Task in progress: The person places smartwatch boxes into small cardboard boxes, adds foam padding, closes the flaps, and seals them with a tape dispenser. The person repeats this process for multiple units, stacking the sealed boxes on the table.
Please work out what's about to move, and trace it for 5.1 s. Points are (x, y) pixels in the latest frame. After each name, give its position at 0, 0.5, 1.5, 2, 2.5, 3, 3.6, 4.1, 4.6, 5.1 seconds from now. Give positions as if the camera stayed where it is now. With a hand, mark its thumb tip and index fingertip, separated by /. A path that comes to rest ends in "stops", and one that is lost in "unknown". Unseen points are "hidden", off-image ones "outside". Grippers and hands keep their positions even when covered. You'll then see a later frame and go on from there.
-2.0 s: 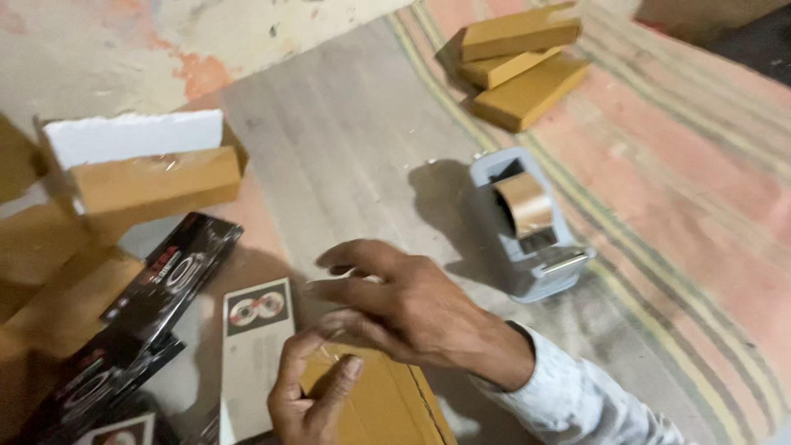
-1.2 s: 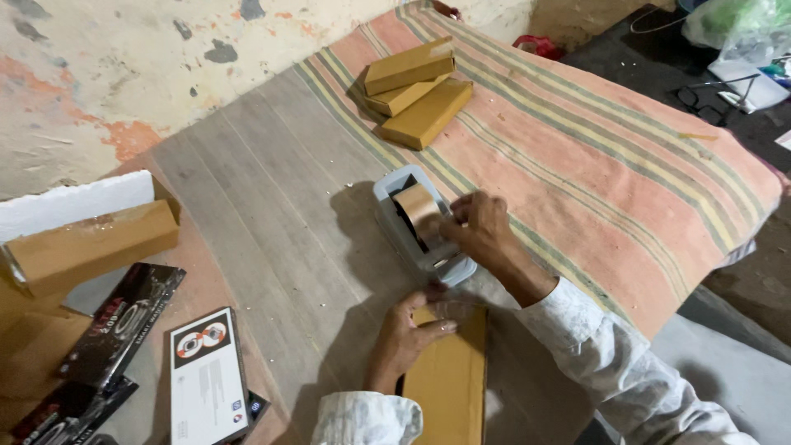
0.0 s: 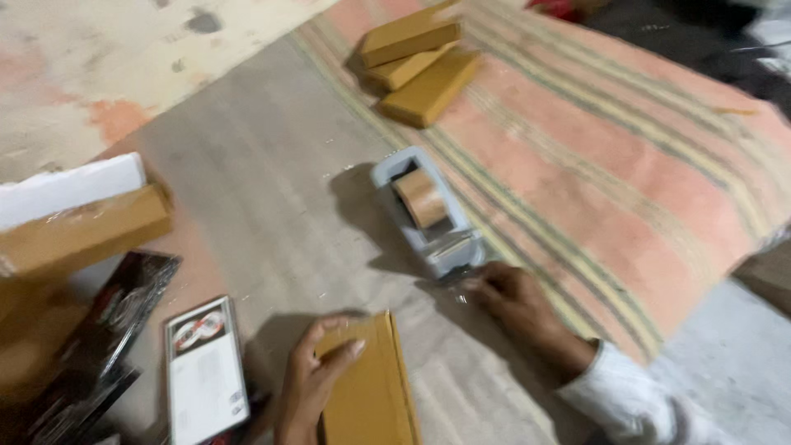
flat brown cardboard box: (367, 389) (276, 391) (250, 385) (266, 389) (258, 390) (255, 402) (226, 328) (244, 332) (209, 327) (229, 328)
strip of clear tape: (460, 292) (237, 319) (242, 310) (252, 317) (249, 338) hidden hidden hidden hidden hidden
left hand: (358, 347)/(353, 327) (260, 332)/(207, 326) (250, 333)/(222, 322) (242, 341)/(228, 323) (224, 360)/(208, 332) (278, 363)/(243, 340) (166, 361)/(189, 339) (249, 325)/(201, 328) (188, 358)/(173, 346) (173, 352)/(164, 344)
right hand: (474, 289)/(472, 294) (238, 319)/(243, 328) (242, 308)/(249, 212) (256, 318)/(265, 305) (280, 307)/(276, 304) (252, 325)/(245, 285) (286, 255)/(282, 235) (270, 315)/(296, 239) (263, 285)/(273, 247) (289, 254)/(292, 255)

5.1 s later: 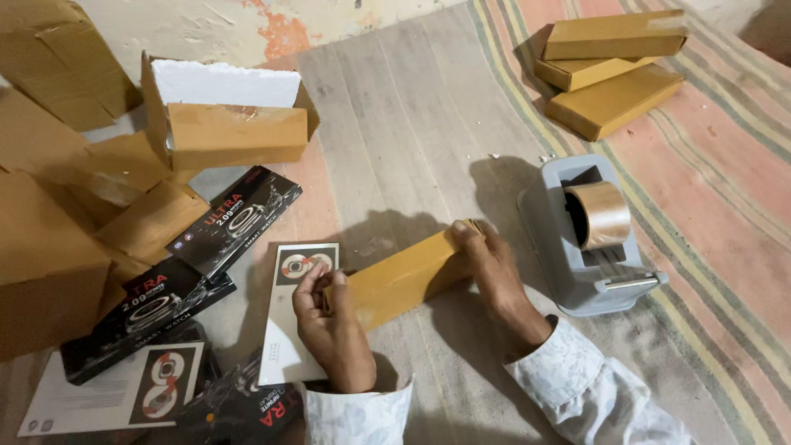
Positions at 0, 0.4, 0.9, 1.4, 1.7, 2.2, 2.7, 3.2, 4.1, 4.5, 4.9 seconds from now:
flat brown cardboard box: (402, 278) (423, 269) (396, 293) (425, 322) (597, 191) (588, 154) stops
brown cardboard box with top flaps: (232, 126) (232, 126) (232, 126) (232, 126) (232, 126) (232, 126) (232, 126) (232, 126) (228, 109) (259, 100) (340, 250)
white foam sheet: (226, 87) (226, 87) (226, 87) (226, 87) (226, 87) (226, 87) (226, 87) (226, 87) (228, 64) (243, 52) (320, 241)
smartwatch box with white back: (292, 313) (292, 313) (292, 313) (292, 313) (292, 313) (292, 313) (280, 320) (191, 390) stops
left hand: (332, 276)/(322, 264) (351, 302)/(326, 248) (349, 293)/(333, 272) (381, 325)/(377, 297) (270, 267)/(289, 257) (110, 349)/(157, 335) (175, 319)/(208, 317) (219, 317)/(237, 317) (135, 350)/(170, 336) (159, 321)/(197, 317) (198, 282)/(216, 257)
right hand: (465, 227)/(458, 228) (521, 250)/(507, 267) (450, 249)/(453, 209) (440, 326)/(445, 275) (650, 187)/(642, 167) (486, 251)/(477, 227) (321, 285)/(332, 254) (263, 267)/(240, 227) (201, 148)/(169, 88) (187, 85)/(197, 80) (393, 328)/(377, 315)

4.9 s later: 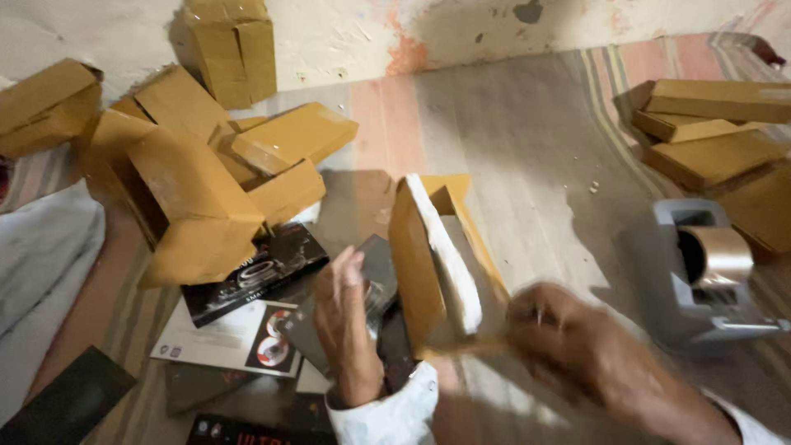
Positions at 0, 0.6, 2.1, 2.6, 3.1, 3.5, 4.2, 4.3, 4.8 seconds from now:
brown cardboard box with top flaps: (445, 266) (477, 354) (505, 349) (500, 296) (532, 357) (528, 358) (524, 352) (525, 358) (540, 375)
white foam sheet: (442, 253) (452, 365) (322, 186) (447, 191) stops
black Ultra smartwatch box: (358, 297) (358, 297) (358, 297) (373, 274) (362, 260) (364, 262) (487, 157) (545, 214) (578, 340)
left hand: (353, 269)/(353, 249) (454, 315)/(426, 270) (430, 293)/(418, 290) (443, 290)/(436, 274) (469, 299)/(466, 275) (467, 294)/(460, 267) (466, 290)/(457, 281) (470, 292)/(459, 283) (470, 297)/(463, 291)
right hand: (517, 352)/(501, 335) (514, 414)/(502, 365) (391, 226)/(389, 200) (339, 388)/(297, 312) (382, 333)/(307, 289) (393, 324)/(325, 304) (552, 137)/(599, 107) (617, 218)/(662, 176) (636, 423)/(635, 339)

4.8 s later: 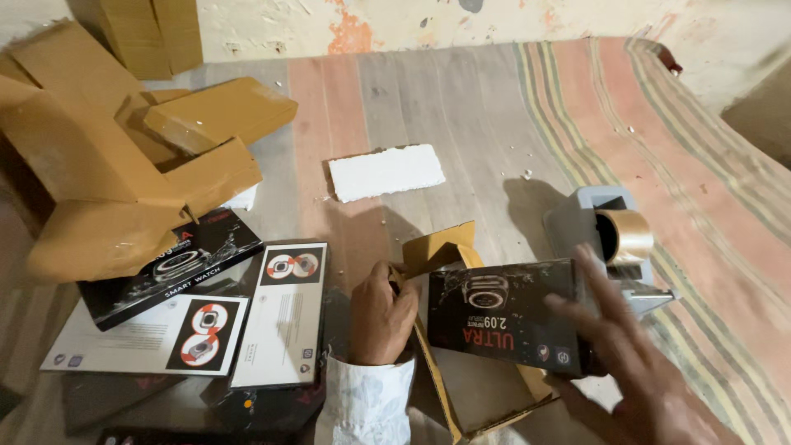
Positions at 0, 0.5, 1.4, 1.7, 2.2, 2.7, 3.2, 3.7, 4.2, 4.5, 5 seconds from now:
brown cardboard box with top flaps: (476, 352) (484, 347) (472, 342) (475, 335) (482, 334) (479, 327) (472, 341) (482, 344) (477, 356) (471, 352) (519, 299)
black Ultra smartwatch box: (507, 315) (544, 297) (470, 341) (472, 323) (472, 324) (477, 309) (467, 333) hidden hidden hidden hidden
left hand: (408, 280)/(402, 275) (411, 282)/(402, 286) (414, 282)/(408, 275) (414, 280)/(403, 268) (425, 270)/(415, 264) (480, 300)/(433, 260) (412, 295)/(419, 273) (482, 288)/(454, 246) (471, 333)/(450, 267) (487, 406)/(459, 317) (597, 374)/(533, 288)
right hand: (555, 387)/(554, 310) (607, 352)/(625, 321) (506, 420)/(490, 347) (519, 393)/(476, 356) (509, 394)/(469, 316) (525, 403)/(503, 379) (508, 353)/(510, 300) (487, 398)/(518, 315) (631, 345)/(648, 309) (645, 284)/(638, 297) (650, 271)/(644, 279)

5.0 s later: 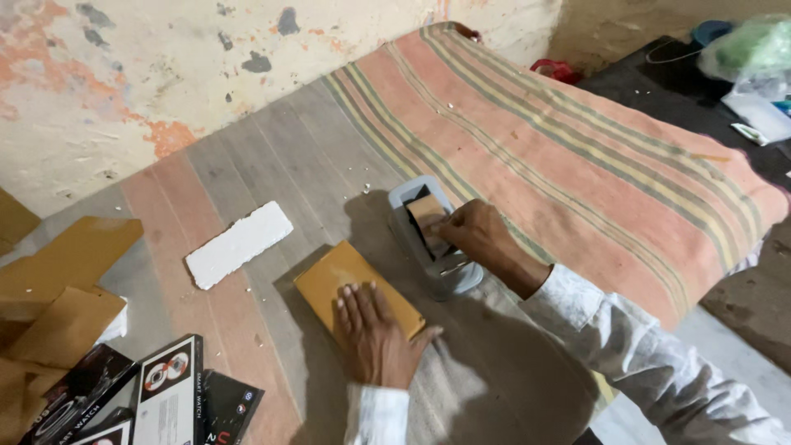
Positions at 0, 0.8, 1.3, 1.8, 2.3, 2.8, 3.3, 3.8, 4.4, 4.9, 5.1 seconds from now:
brown cardboard box with top flaps: (356, 299) (365, 304) (363, 298) (365, 295) (361, 299) (366, 297) (351, 314) (333, 321) (351, 306) stops
strip of clear tape: hidden (463, 292) (465, 297) (462, 293) (460, 301) (484, 349) (387, 331) (332, 305) (345, 305) (355, 306) (357, 306)
left hand: (437, 328)/(367, 284) (448, 301)/(386, 272) (452, 289)/(385, 270) (452, 291)/(389, 265) (469, 288)/(390, 268) (436, 320)/(376, 284) (396, 362)/(348, 322) (361, 375)/(337, 351) (342, 289)/(320, 272) (343, 281)/(311, 255) (344, 285)/(311, 263)
right hand: (440, 229)/(448, 235) (468, 285)/(478, 304) (473, 299)/(483, 318) (465, 295)/(468, 313) (469, 311)/(470, 322) (496, 352)/(505, 368) (406, 331)/(413, 345) (340, 297)/(356, 314) (348, 300)/(369, 309) (396, 341)/(416, 336) (387, 359)/(390, 327)

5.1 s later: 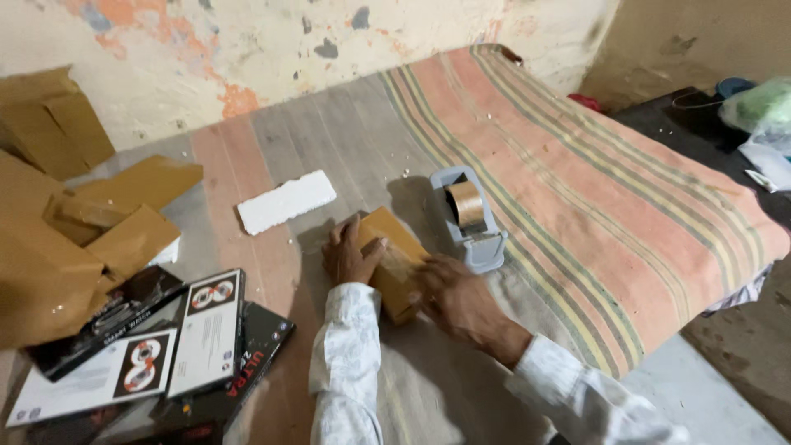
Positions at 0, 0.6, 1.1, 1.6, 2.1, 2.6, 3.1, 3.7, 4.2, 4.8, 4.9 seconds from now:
brown cardboard box with top flaps: (393, 263) (385, 254) (391, 251) (386, 278) (372, 280) (369, 278) (372, 275) (373, 273) (371, 272) (364, 282) (365, 277)
strip of clear tape: (395, 260) hidden hidden (384, 270) (376, 273) (377, 273) (379, 270) (376, 267) (373, 265) (367, 276) (367, 271)
left hand: (383, 244)/(357, 220) (301, 227)/(322, 219) (357, 233)/(341, 226) (326, 284)/(319, 278) (366, 269)/(335, 250) (367, 268)/(331, 257) (371, 272)/(334, 253) (370, 275)/(334, 255) (333, 257)/(325, 258) (323, 261)/(315, 277) (332, 260)/(313, 269)
right hand: (421, 303)/(425, 279) (339, 230)/(351, 195) (375, 297)/(388, 246) (436, 302)/(442, 265) (395, 250)/(395, 231) (395, 257)/(393, 230) (410, 265)/(400, 228) (375, 304)/(379, 254) (387, 285)/(405, 237) (391, 257)/(403, 225) (397, 248)/(407, 219)

